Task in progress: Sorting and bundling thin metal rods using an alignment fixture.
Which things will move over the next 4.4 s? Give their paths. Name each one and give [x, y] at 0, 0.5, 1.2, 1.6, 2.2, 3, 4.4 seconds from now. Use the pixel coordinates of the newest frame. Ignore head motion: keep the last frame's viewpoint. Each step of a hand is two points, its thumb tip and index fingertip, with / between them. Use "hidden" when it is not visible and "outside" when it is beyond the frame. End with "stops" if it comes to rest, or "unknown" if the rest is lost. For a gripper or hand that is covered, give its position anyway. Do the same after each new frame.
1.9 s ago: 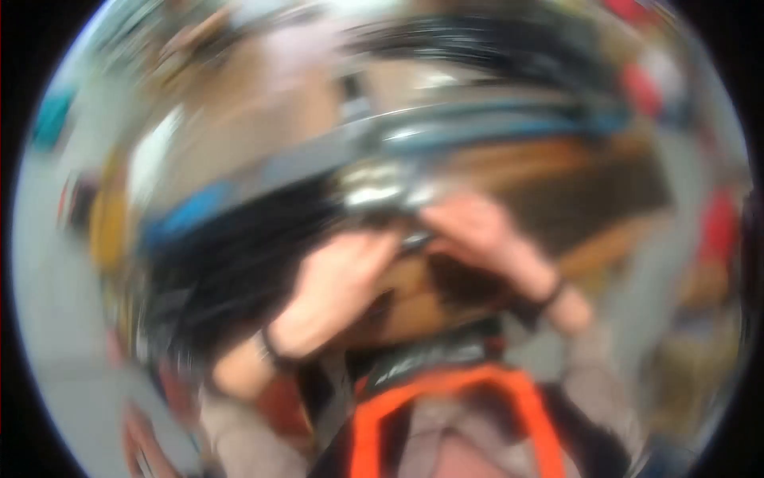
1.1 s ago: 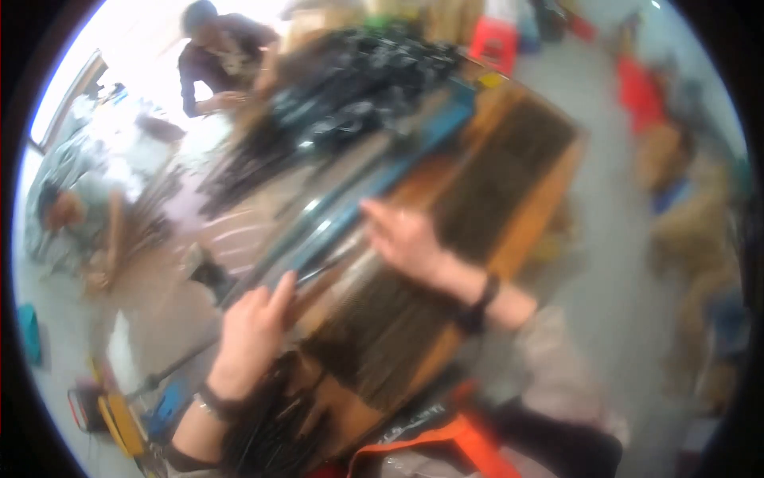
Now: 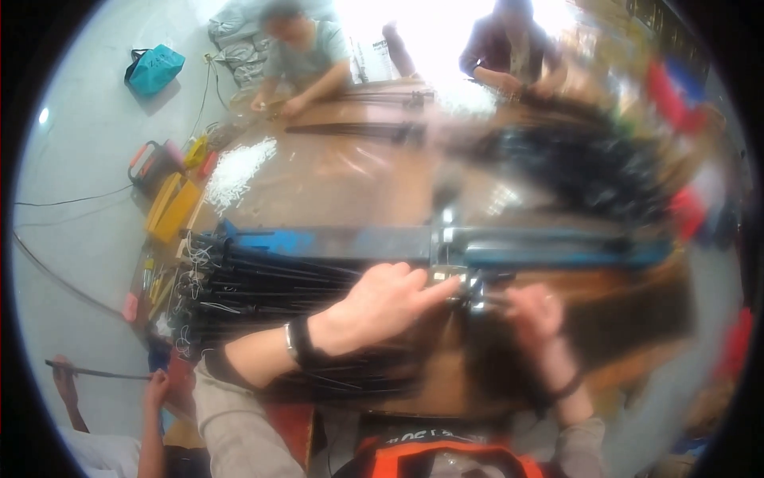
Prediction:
black metal shaft: [468, 294] [367, 194] [313, 196] [320, 203] [416, 225] [431, 222] hidden
thin brown coiled rod: [507, 300] [465, 254] [413, 201] [419, 218] [589, 233] [571, 230] hidden
left hand: [412, 294]/[455, 277] [323, 214]/[328, 207] [284, 228]/[282, 221] [289, 230]/[286, 224] [418, 231]/[409, 227] [437, 225]/[422, 229] [378, 282]/[375, 274]
right hand: [511, 300]/[509, 291] [549, 267]/[550, 258] [422, 216]/[420, 208] [431, 227]/[433, 224] [600, 234]/[602, 232] [580, 241]/[579, 230] [486, 341]/[487, 327]

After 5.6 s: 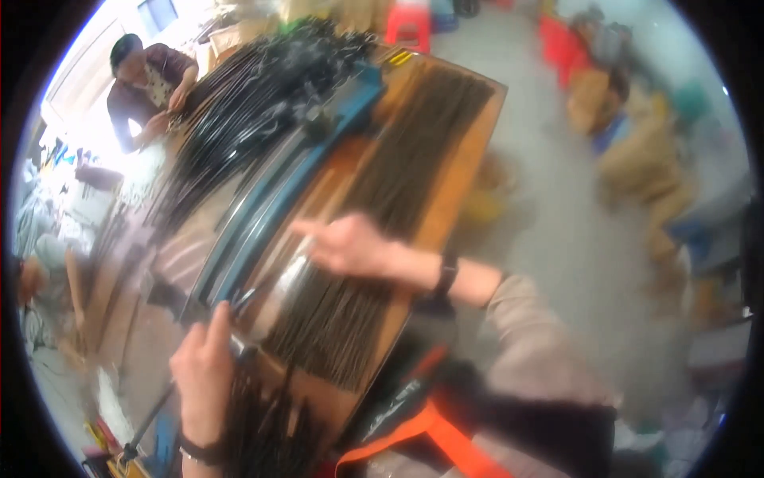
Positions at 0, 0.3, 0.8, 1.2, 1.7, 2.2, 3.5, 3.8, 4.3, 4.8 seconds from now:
black metal shaft: [242, 301] [291, 246] [313, 209] [297, 227] [287, 258] [219, 315] [135, 393] [175, 332] [184, 321] [181, 312]
thin brown coiled rod: [298, 245] [334, 200] [392, 139] [393, 134] [336, 197] [277, 251] [180, 281] [290, 155] [295, 156] [245, 210]
left hand: [233, 343]/[230, 322] [261, 275]/[266, 253] [287, 253]/[287, 220] [274, 267]/[273, 238] [247, 293]/[253, 268] [200, 348]/[203, 324] [146, 424]/[137, 418] [179, 353]/[177, 353] [185, 326]/[185, 331] [187, 326]/[183, 332]
right hand: [313, 270]/[292, 236] [347, 193]/[339, 169] [403, 129]/[406, 125] [405, 126]/[407, 127] [343, 208]/[330, 186] [276, 271]/[260, 250] [197, 282]/[196, 282] [289, 154]/[287, 152] [301, 148]/[300, 145] [259, 211]/[248, 211]

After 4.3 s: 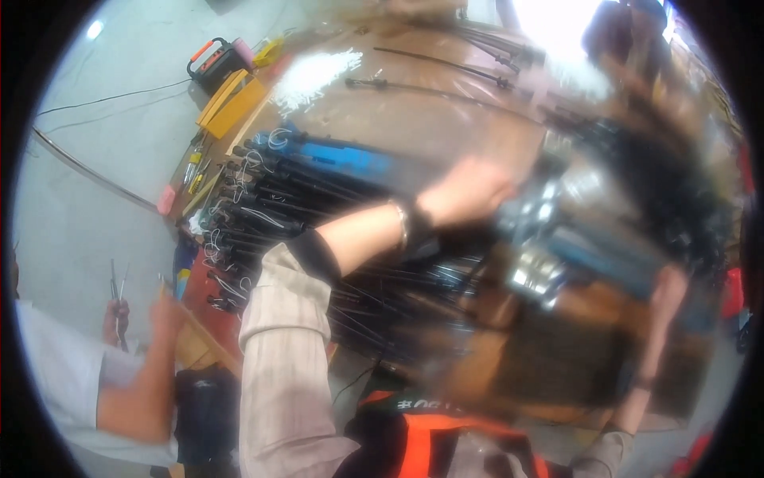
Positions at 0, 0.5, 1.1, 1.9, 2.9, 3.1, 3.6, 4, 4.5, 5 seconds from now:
black metal shaft: hidden hidden hidden hidden hidden hidden hidden [408, 273] [469, 326] [480, 351]
thin brown coiled rod: [657, 270] [632, 252] hidden hidden hidden hidden hidden hidden hidden hidden
thin brown coiled rod: hidden hidden hidden hidden hidden hidden [528, 340] [534, 332] [512, 332] [520, 361]
left hand: [517, 196]/[507, 193] [514, 196]/[506, 192] [514, 197]/[500, 194] [517, 198]/[513, 193] [513, 190]/[506, 190] [512, 184]/[513, 184] [427, 230]/[434, 220] [401, 279]/[397, 273] [443, 325]/[446, 321] [465, 347]/[459, 346]
right hand: [664, 275]/[665, 273] [633, 267]/[634, 257] [586, 296]/[593, 284] [597, 289]/[597, 276] [575, 282]/[576, 272] [562, 304]/[572, 295] [525, 337]/[537, 332] [529, 332]/[538, 326] [512, 340]/[514, 325] [510, 371]/[506, 348]

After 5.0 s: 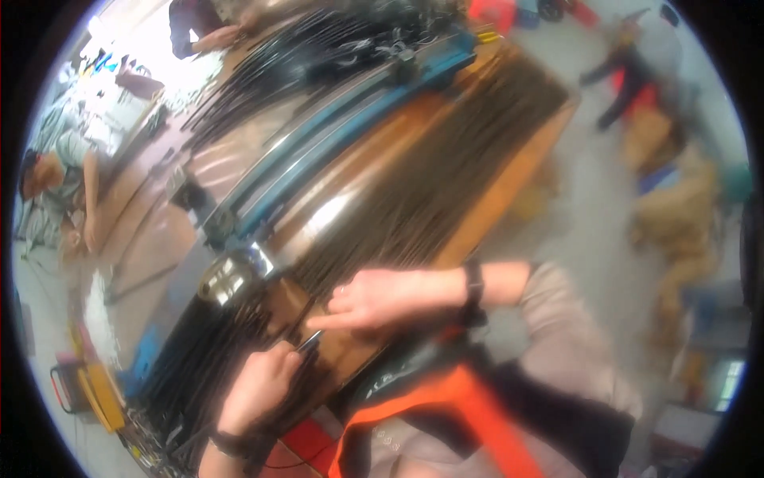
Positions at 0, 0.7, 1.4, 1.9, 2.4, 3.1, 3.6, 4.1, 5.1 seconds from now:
black metal shaft: [308, 343] [354, 180] [326, 173] [320, 182] [258, 199] [107, 245] [114, 322] [122, 317] [194, 235]
thin brown coiled rod: [340, 306] [401, 167] [416, 107] [404, 94] [356, 152] [303, 163] [181, 223] [190, 212] [338, 103]
left hand: [294, 357]/[292, 361] [298, 197]/[321, 170] [297, 214]/[311, 183] [284, 217]/[288, 202] [228, 232]/[234, 208] [107, 306]/[99, 292] [125, 364]/[117, 354] [130, 357]/[123, 348] [197, 245]/[193, 253]
right hand: [350, 318]/[311, 320] [397, 141]/[389, 118] [422, 98]/[426, 94] [408, 87]/[411, 94] [343, 176]/[335, 149] [302, 177]/[296, 169] [185, 231]/[184, 222] [208, 219]/[211, 210] [352, 107]/[340, 99]

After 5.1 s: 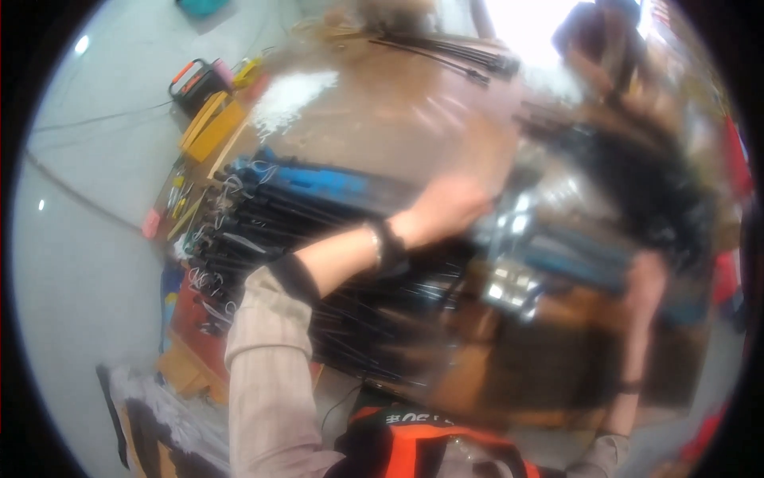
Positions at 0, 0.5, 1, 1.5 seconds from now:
right hand: [634, 271]/[637, 259] [568, 304]/[576, 286] [547, 298]/[555, 281] [511, 341]/[519, 335]

